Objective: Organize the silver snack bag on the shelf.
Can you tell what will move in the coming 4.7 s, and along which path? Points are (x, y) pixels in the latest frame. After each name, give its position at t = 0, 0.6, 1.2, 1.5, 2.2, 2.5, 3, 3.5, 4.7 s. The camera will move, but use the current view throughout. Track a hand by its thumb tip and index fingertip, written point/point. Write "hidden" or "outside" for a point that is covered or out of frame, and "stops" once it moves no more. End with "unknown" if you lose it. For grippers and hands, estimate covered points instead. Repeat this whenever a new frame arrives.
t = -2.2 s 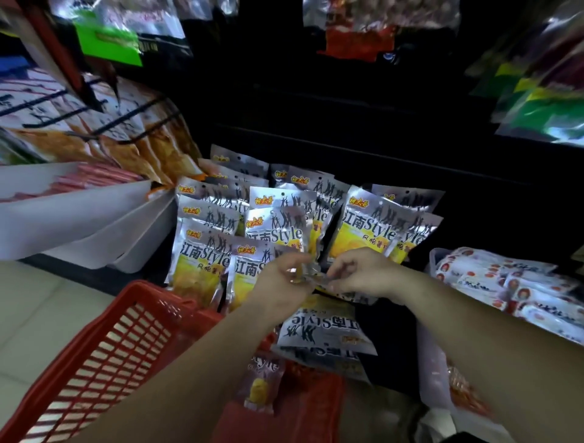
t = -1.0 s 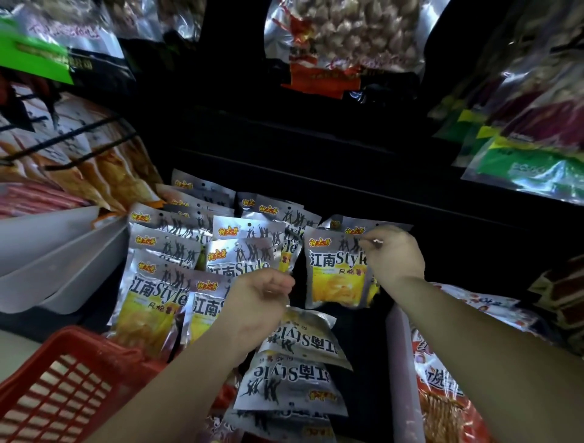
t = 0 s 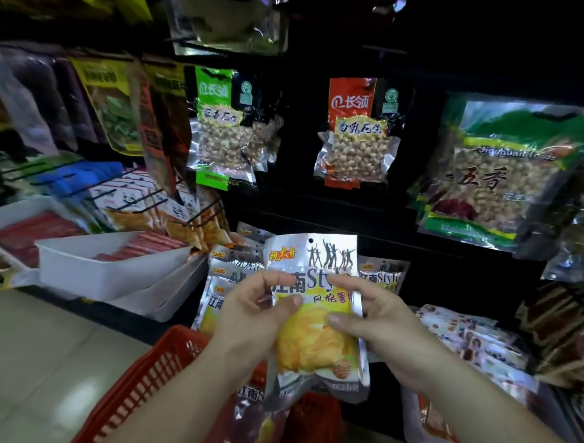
silver and yellow snack bag: (315, 315) (298, 312) (179, 430) outside outside outside stops
silver and yellow snack bag: hidden hidden hidden hidden (338, 328) (357, 336) (363, 322) (331, 317) (290, 304)
left hand: (301, 295)/(293, 280) (294, 279)/(288, 242) (275, 287)/(267, 293) (259, 338)/(252, 345) (249, 408)/(259, 399) (316, 343)/(324, 336) (325, 343)/(332, 334) (315, 323)/(315, 301) (264, 289)/(260, 260)
right hand: (326, 318)/(327, 278) (325, 307)/(336, 248) (303, 321)/(303, 329) (276, 355)/(276, 367) (327, 346)/(325, 349) (369, 364)/(363, 342) (384, 320)/(382, 322) (348, 272)/(344, 267) (333, 293)/(322, 268)

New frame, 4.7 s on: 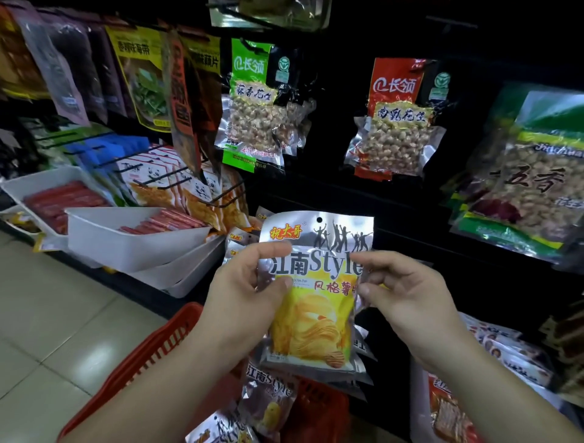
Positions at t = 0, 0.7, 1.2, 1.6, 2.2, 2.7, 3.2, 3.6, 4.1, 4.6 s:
silver and yellow snack bag: (315, 294) (332, 290) (340, 284) (330, 270) (326, 266) (319, 263) (332, 289) (320, 305) (317, 278) (325, 282)
left hand: (288, 276)/(286, 246) (309, 291)/(307, 259) (311, 294)/(287, 245) (305, 290)/(278, 233) (308, 311)/(295, 243) (306, 311)/(320, 271) (301, 288)/(304, 268) (307, 292)/(298, 242) (313, 316)/(300, 242) (343, 340)/(352, 287)
right hand: (358, 287)/(351, 260) (341, 292)/(340, 271) (354, 280)/(390, 222) (356, 279)/(386, 229) (348, 303)/(355, 253) (334, 298)/(336, 256) (355, 291)/(346, 254) (327, 299)/(337, 257) (337, 327)/(342, 256) (336, 296)/(325, 255)

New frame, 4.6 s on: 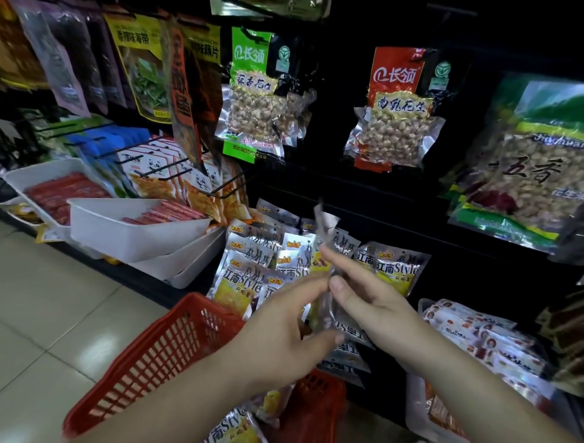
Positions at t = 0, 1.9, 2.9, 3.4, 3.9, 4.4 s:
silver and yellow snack bag: (324, 269) (351, 298) (358, 297) hidden hidden hidden
silver and yellow snack bag: (395, 271) (395, 271) (390, 257) (418, 293) (397, 276) (401, 235)
left hand: (341, 326)/(351, 275) (322, 277)/(334, 269) (336, 274)/(345, 268) (347, 272)/(354, 260) (330, 284)/(327, 241) (323, 266)/(296, 218)
right hand: (335, 283)/(324, 244) (360, 279)/(359, 283) (403, 257)/(398, 257) (384, 243)/(391, 239) (355, 275)/(358, 254) (371, 263)/(394, 215)

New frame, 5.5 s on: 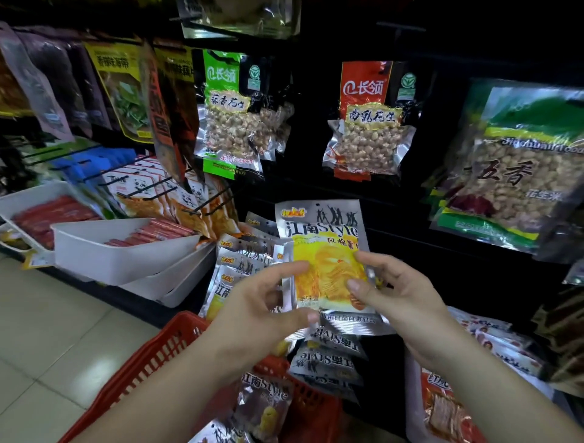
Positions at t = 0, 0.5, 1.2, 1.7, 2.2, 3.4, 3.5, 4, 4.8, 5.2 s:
silver and yellow snack bag: (328, 269) (312, 269) (320, 299) (341, 285) (317, 264) (360, 283) (361, 273) (342, 296) (352, 303) (352, 303)
left hand: (323, 314)/(310, 262) (312, 306)/(302, 259) (298, 283)/(291, 251) (322, 320)/(315, 270) (316, 324)/(321, 271) (319, 276)/(332, 255) (317, 272)/(326, 253) (318, 304)/(326, 293) (323, 278)/(324, 263) (330, 278)/(340, 266)
right hand: (351, 291)/(355, 251) (336, 293)/(343, 250) (340, 292)/(341, 245) (347, 279)/(363, 239) (331, 309)/(339, 249) (379, 259)/(383, 264) (381, 258)/(383, 263) (354, 302)/(351, 300) (375, 268)/(372, 263) (375, 252)/(367, 251)

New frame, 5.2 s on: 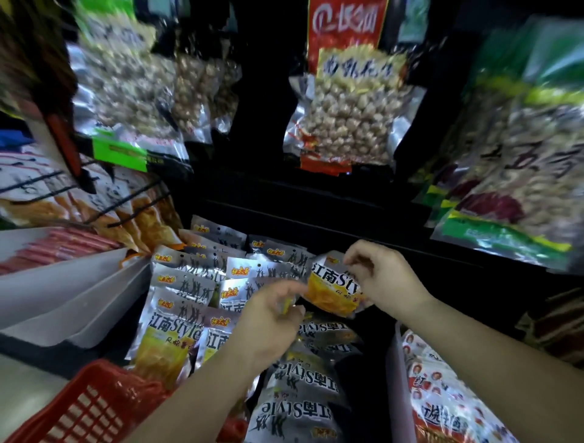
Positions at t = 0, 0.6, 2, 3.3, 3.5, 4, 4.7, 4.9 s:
silver and yellow snack bag: (334, 285) (262, 430) (269, 317) (251, 381) (236, 390) (247, 324) (309, 377) (314, 417)
left hand: (300, 306)/(312, 290) (234, 375)/(206, 281) (221, 370)/(209, 316) (209, 374)/(191, 294) (209, 366)/(181, 286) (234, 427)/(205, 305) (270, 412)/(274, 396) (270, 398)/(272, 358)
right hand: (356, 266)/(347, 267) (311, 425)/(350, 358) (300, 375)/(317, 272) (281, 390)/(263, 312) (275, 376)/(277, 296) (280, 408)/(286, 304) (342, 370)/(321, 325) (350, 388)/(341, 355)

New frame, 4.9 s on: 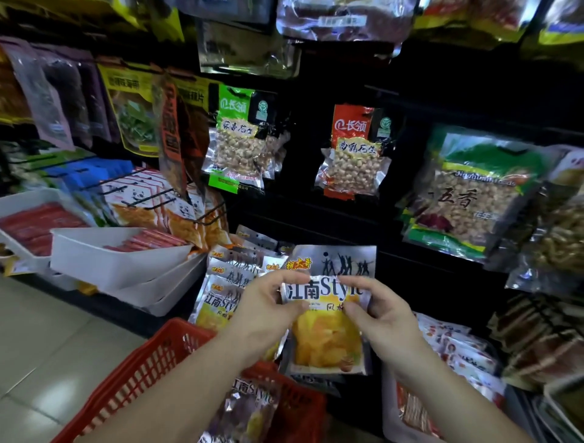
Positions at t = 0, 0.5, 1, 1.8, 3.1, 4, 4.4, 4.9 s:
silver and yellow snack bag: hidden hidden (341, 321) (336, 306) (344, 277) stops
silver and yellow snack bag: (328, 311) (342, 284) (336, 290) hidden hidden hidden hidden hidden
silver and yellow snack bag: (319, 347) (319, 347) (319, 347) (319, 347) (328, 314) (336, 303) (345, 290) (345, 290)
silver and yellow snack bag: (311, 367) (311, 367) (311, 367) (311, 367) (311, 367) (330, 349) (332, 328) (334, 304)
silver and yellow snack bag: (312, 383) (312, 383) (312, 383) (312, 383) (312, 383) (324, 364) (315, 334) (316, 349)
left hand: (309, 301)/(312, 277) (321, 283)/(329, 261) (330, 328)/(329, 298) (314, 293)/(321, 298) (315, 294)/(316, 300) (311, 346)/(314, 350) (320, 298)/(325, 298) (300, 301)/(308, 289)
right hand: (346, 302)/(342, 278) (351, 264)/(362, 269) (348, 283)/(346, 285) (355, 279)/(357, 274) (326, 287)/(334, 289) (326, 310)/(323, 301) (322, 332)/(319, 326) (304, 349)/(302, 351)

